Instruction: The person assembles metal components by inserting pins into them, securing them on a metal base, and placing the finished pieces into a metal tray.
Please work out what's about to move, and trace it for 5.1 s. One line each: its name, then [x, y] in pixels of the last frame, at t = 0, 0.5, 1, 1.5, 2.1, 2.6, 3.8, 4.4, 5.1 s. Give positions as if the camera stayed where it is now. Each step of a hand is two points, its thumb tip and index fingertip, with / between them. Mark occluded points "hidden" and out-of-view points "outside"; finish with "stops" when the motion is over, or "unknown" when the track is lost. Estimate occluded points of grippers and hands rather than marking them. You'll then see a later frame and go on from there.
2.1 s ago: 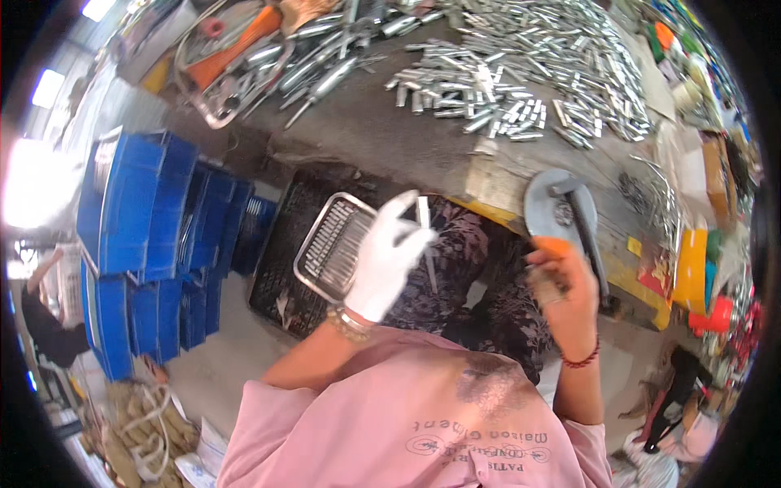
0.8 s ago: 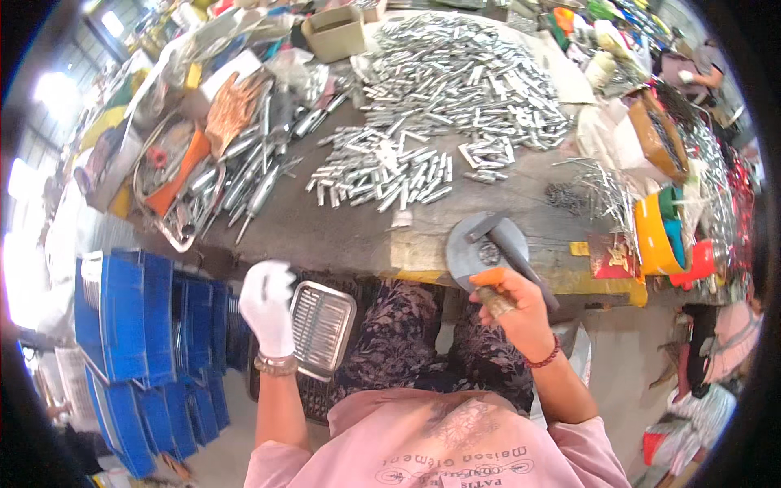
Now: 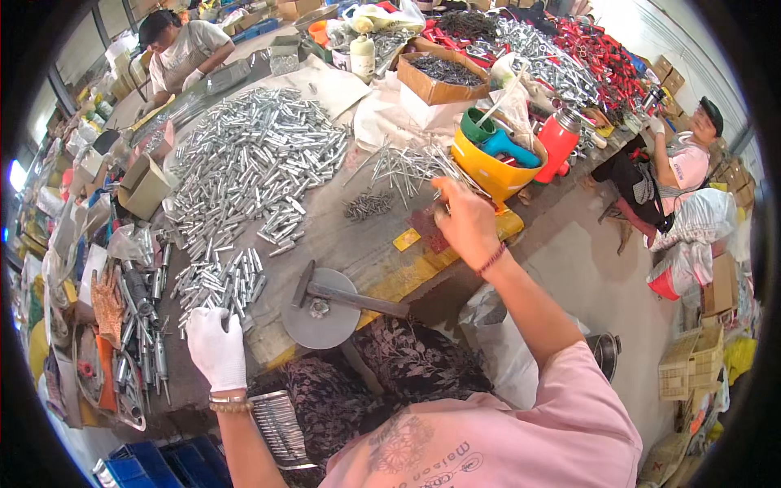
silver metal cylinder: hidden [236, 320] [309, 329] [308, 329] [309, 330] [309, 331] [309, 337] [318, 338] [313, 332]
left hand: [232, 319]/[224, 321] [244, 338]/[235, 317] [308, 336]/[302, 329] [303, 338]/[298, 326] [307, 338]/[302, 330] [307, 339]/[303, 330] [309, 346]/[304, 333] [321, 344]/[317, 337] [318, 339]/[311, 328]
right hand: [438, 210]/[436, 187] [380, 260]/[368, 246] [359, 322]/[347, 316] [354, 324]/[351, 323] [352, 325]/[348, 323] [349, 325]/[346, 322] [394, 213]/[383, 209] [396, 227]/[387, 228] [394, 211]/[386, 205]

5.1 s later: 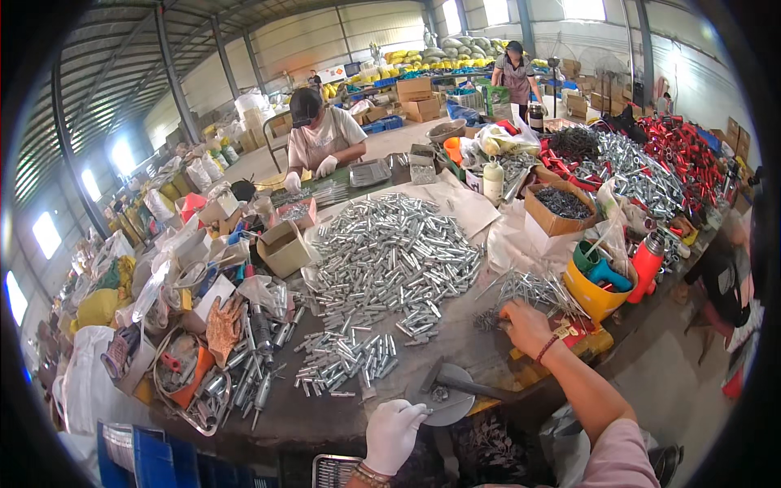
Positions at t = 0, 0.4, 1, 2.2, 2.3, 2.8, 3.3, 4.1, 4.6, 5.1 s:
right hand: [510, 324]/[505, 318] [496, 330]/[498, 320] [520, 312]/[519, 302] [460, 374]/[453, 366] [444, 396]/[430, 384] [439, 406]/[424, 384] [429, 403]/[415, 392] [424, 413]/[412, 399] [438, 411]/[417, 390] [482, 383]/[470, 369]

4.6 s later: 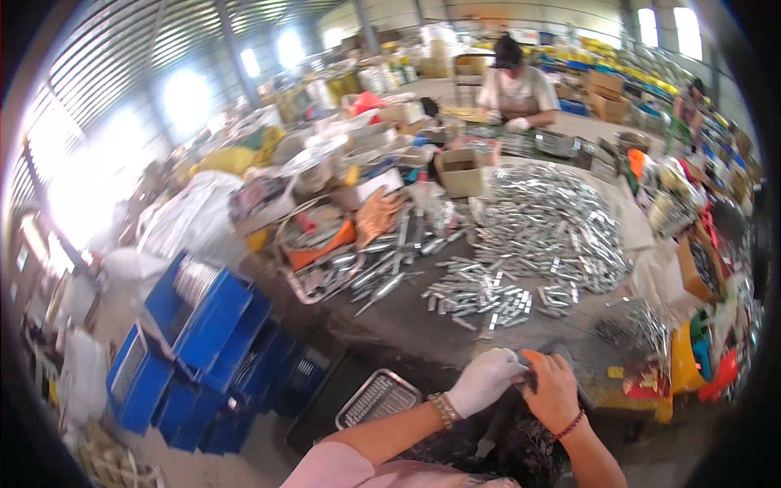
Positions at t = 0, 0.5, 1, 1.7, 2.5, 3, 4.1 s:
hammer with dark handle: [560, 364] [564, 369] [564, 372] [546, 375] [550, 370] [546, 378] [553, 366]
right hand: [526, 386]/[526, 356] [570, 384]/[570, 365] [567, 393]/[573, 362] [556, 403]/[550, 370] [565, 392]/[558, 363] [556, 405]/[549, 374] [564, 378]/[559, 360]

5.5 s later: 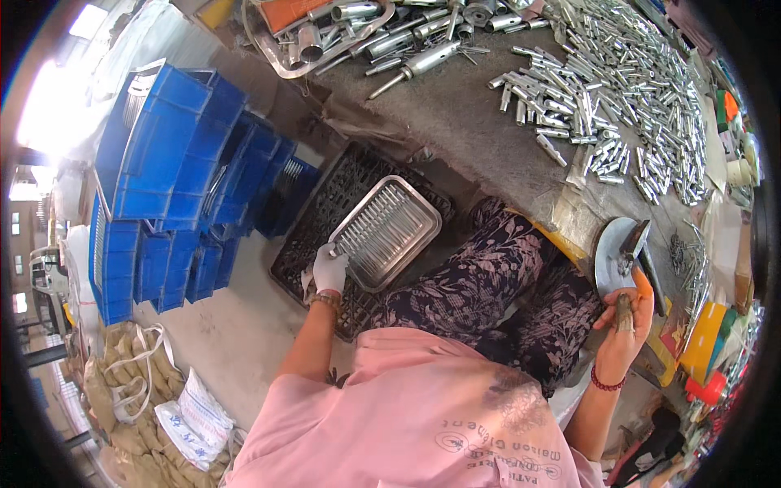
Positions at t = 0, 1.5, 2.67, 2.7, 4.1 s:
silver metal cylinder: hidden hidden [584, 170] [584, 171] [552, 130]
left hand: [344, 255]/[333, 245] [535, 140]/[554, 117] [578, 182]/[591, 151] [580, 182]/[594, 152] [542, 155]/[556, 130]
right hand: [626, 300]/[633, 269] [675, 330]/[687, 322] [680, 296]/[693, 286] [680, 295]/[693, 285] [685, 305]/[699, 290]

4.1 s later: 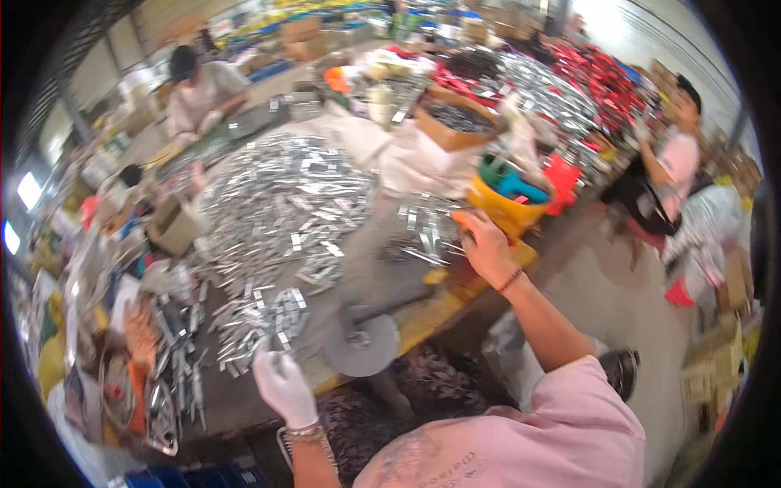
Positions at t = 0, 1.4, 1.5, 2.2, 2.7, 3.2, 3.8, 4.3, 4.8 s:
silver metal cylinder: [267, 344] [344, 359] [345, 361] [352, 361] [350, 355] [347, 356] [355, 368] [352, 357] [356, 361]
thin metal rod: hidden [448, 228] [452, 231] [379, 347] [381, 340] [380, 343] [376, 361] [376, 348] [370, 355]
left hand: [282, 358]/[268, 342] [342, 362]/[340, 351] [347, 365]/[344, 354] [360, 366]/[352, 357] [356, 358]/[351, 352] [351, 361]/[347, 357] [361, 374]/[356, 369] [354, 365]/[347, 356] [356, 370]/[350, 356]
right hand: [465, 235]/[456, 215] [451, 237]/[451, 229] [450, 243]/[453, 230] [401, 346]/[383, 345] [398, 343]/[385, 338] [395, 347]/[383, 341] [394, 361]/[384, 357] [396, 345]/[385, 344] [394, 351]/[379, 349]

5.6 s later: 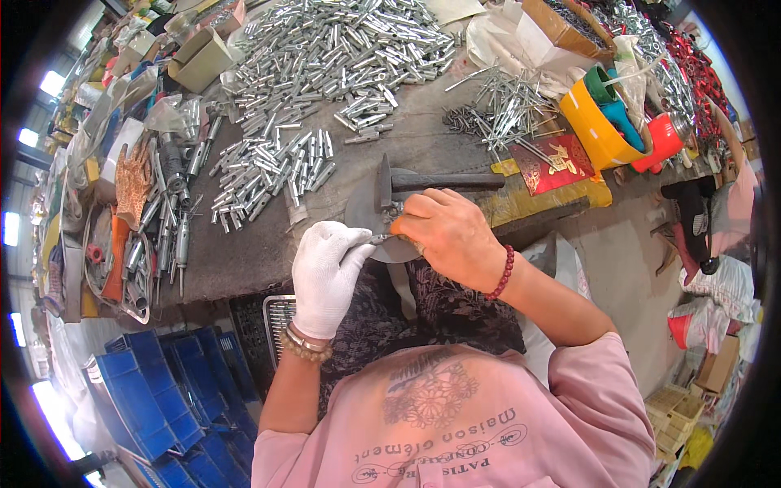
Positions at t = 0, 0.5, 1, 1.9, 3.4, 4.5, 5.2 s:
hammer with dark handle: [433, 181] [433, 181] [433, 181] [433, 181] [429, 207] [423, 200] [423, 200]
silver metal cylinder: [373, 239] [374, 244] [375, 245] [380, 243] [376, 232] [377, 238] [356, 255]
thin metal rod: [390, 235] [391, 241] [412, 236] hidden [413, 224] [401, 269] [381, 285]
left hand: [368, 249]/[364, 237] [370, 253]/[365, 245] [371, 252]/[367, 244] [377, 254]/[371, 243] [372, 240]/[369, 232] [360, 259]/[345, 234] [368, 273]/[345, 241]
right hand: [414, 238]/[400, 232] [411, 242]/[400, 235] [467, 145]/[466, 139] [405, 239]/[392, 230] [465, 229]/[430, 192] [422, 295]/[419, 274] [408, 311]/[401, 290]

